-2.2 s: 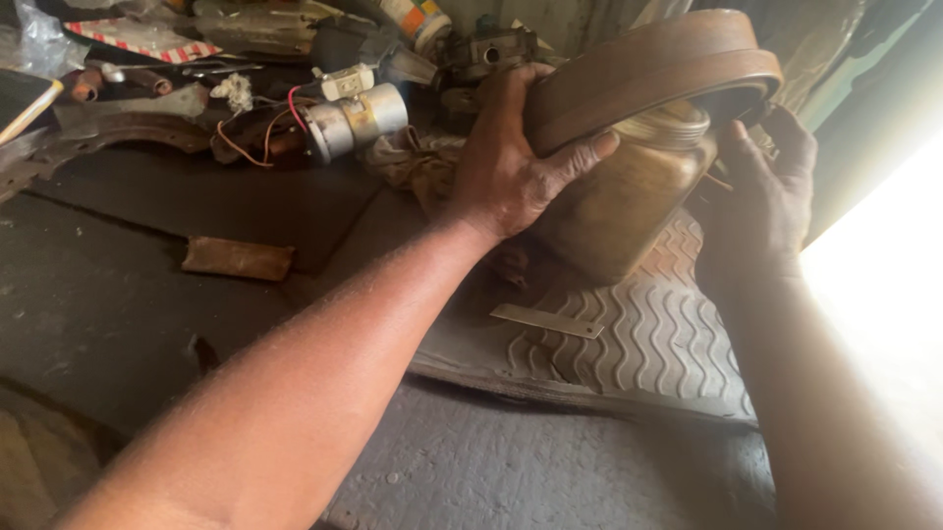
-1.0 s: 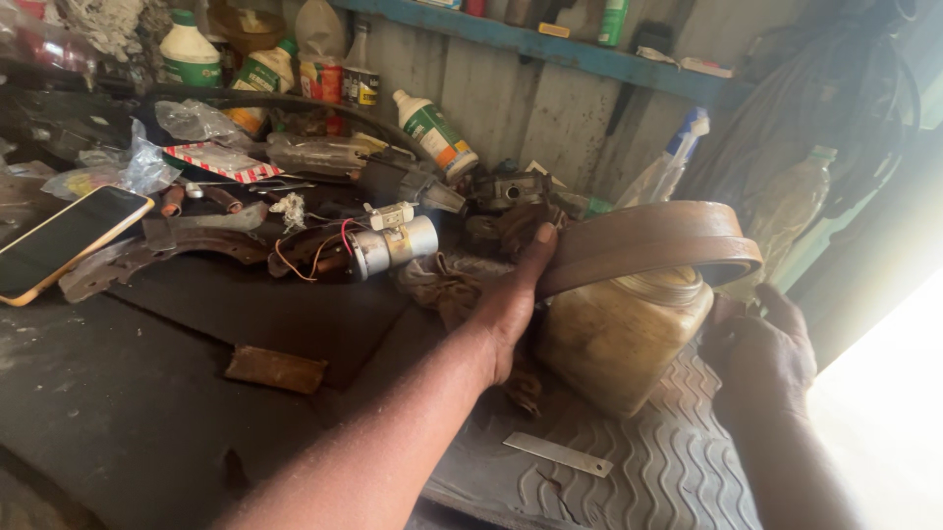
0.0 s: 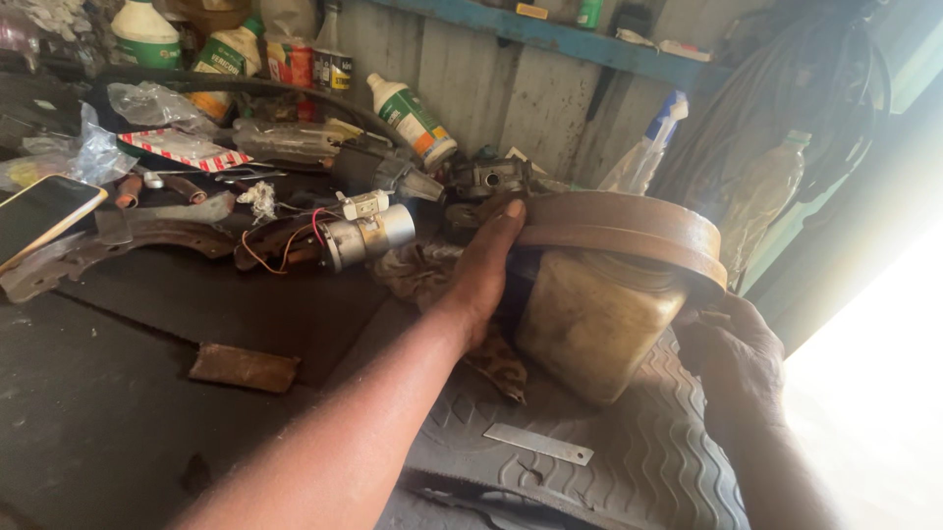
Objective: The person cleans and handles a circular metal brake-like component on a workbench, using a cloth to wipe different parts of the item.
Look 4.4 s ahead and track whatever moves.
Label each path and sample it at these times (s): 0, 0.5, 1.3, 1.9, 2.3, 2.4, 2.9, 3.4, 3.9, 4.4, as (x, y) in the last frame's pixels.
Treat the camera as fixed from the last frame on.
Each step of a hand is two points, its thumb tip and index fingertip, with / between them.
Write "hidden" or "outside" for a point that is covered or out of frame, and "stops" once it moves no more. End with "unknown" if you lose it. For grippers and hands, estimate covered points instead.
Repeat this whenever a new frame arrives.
curved rusty brake shoe: (619, 231) (624, 232) (634, 219) (629, 223) (637, 222) (649, 226) (641, 227) (655, 227) (648, 222) (637, 228)
left hand: (513, 206)/(532, 210) (583, 241)/(532, 179) (578, 243)/(535, 183) (582, 243)/(539, 181) (634, 294)/(616, 203) (635, 290)/(626, 209) (620, 260)/(630, 214) (628, 266)/(632, 214) (620, 265)/(627, 213) (619, 266)/(625, 217)
right hand: (692, 331)/(699, 300) (745, 307)/(754, 284) (695, 284)/(738, 243) (688, 283)/(740, 235) (684, 280)/(734, 233) (698, 277)/(740, 232) (669, 293)/(727, 239) (663, 295)/(728, 230) (679, 286)/(741, 225) (656, 296)/(722, 232)

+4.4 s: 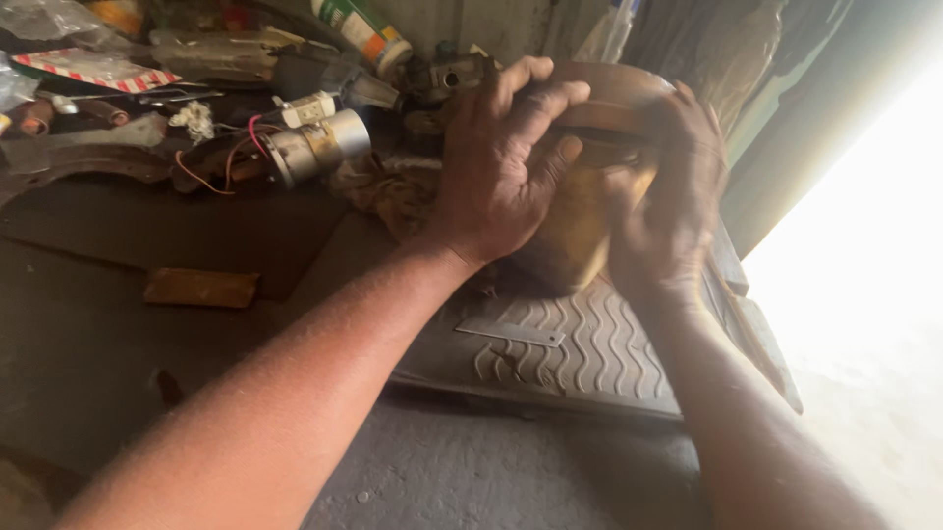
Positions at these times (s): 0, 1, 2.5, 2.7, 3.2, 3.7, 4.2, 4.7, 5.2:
right hand: (614, 170)/(683, 100) (648, 153)/(710, 108) (658, 154)/(709, 113) (647, 159)/(702, 109) (684, 151)/(707, 125) (677, 157)/(707, 121) (689, 151)/(715, 119) (673, 156)/(712, 117) (646, 165)/(703, 103)

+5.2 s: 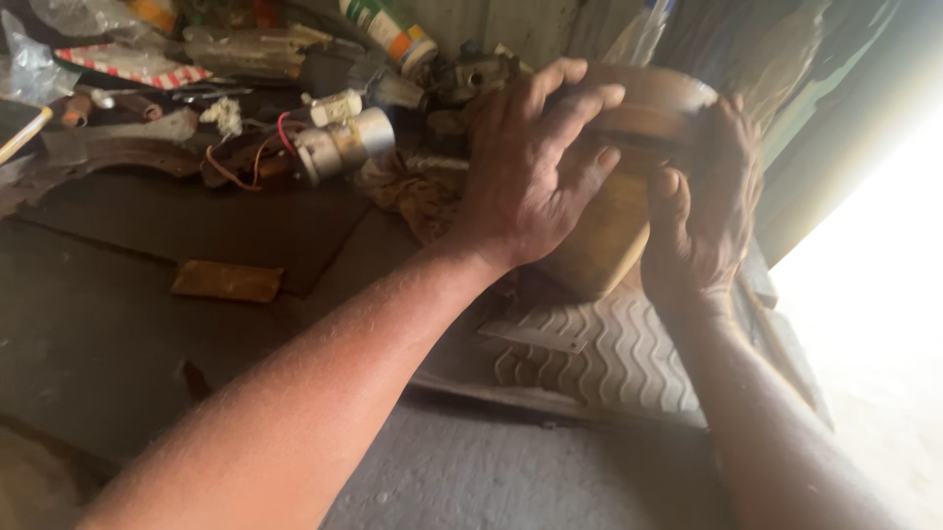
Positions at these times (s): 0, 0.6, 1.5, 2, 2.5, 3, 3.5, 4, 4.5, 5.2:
curved rusty brake shoe: (628, 105) (629, 114) (636, 102) (632, 102) (625, 110) (627, 116) (626, 125) (625, 116) (622, 111) (622, 104)
right hand: (674, 173)/(733, 110) (704, 174)/(740, 139) (638, 189)/(710, 117) (640, 183)/(702, 103) (667, 162)/(710, 112) (711, 169)/(724, 155) (730, 200)/(728, 183) (720, 183)/(719, 149) (718, 178)/(715, 150) (708, 182)/(699, 152)

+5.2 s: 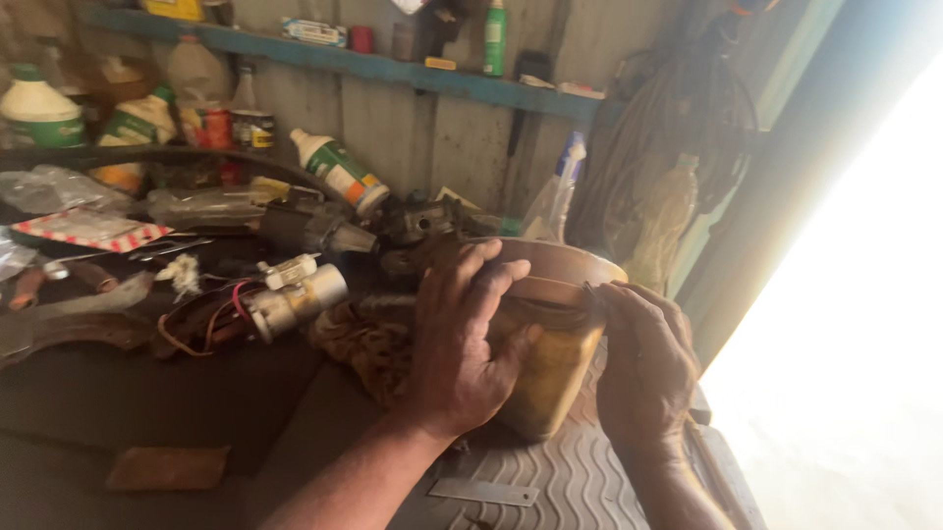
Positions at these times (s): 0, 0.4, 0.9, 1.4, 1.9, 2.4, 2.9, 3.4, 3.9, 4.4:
right hand: (628, 327)/(616, 301) (620, 331)/(607, 305) (630, 323)/(628, 307) (620, 337)/(620, 309) (628, 333)/(621, 300) (620, 326)/(620, 301) (636, 310)/(643, 304) (623, 311)/(626, 297) (634, 305)/(636, 296) (619, 304)/(623, 294)

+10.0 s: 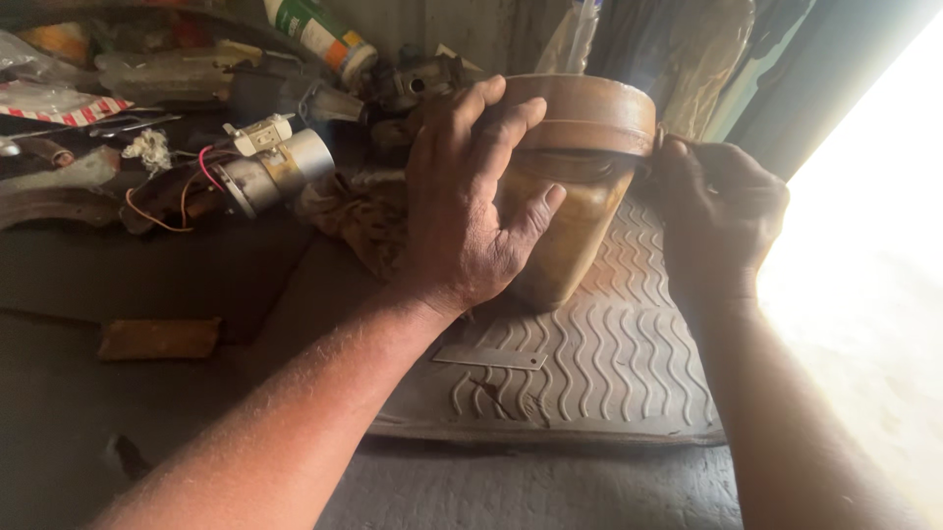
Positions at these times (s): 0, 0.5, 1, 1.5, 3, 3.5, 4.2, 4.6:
curved rusty brake shoe: (560, 115) (561, 125) (557, 119) (558, 130) (539, 124) (547, 118) (529, 115) (510, 117)
left hand: (552, 194)/(530, 106) (550, 198)/(528, 111) (550, 196)/(528, 108) (549, 201)/(529, 113) (543, 197)/(517, 111) (550, 199)/(524, 113) (571, 226)/(561, 125) (577, 251)/(585, 141)
right hand: (672, 165)/(665, 175) (667, 167)/(661, 184) (669, 169)/(663, 178) (666, 163)/(660, 179) (627, 142)/(633, 150) (628, 151)/(634, 159) (655, 159)/(648, 173) (644, 149)/(639, 150)

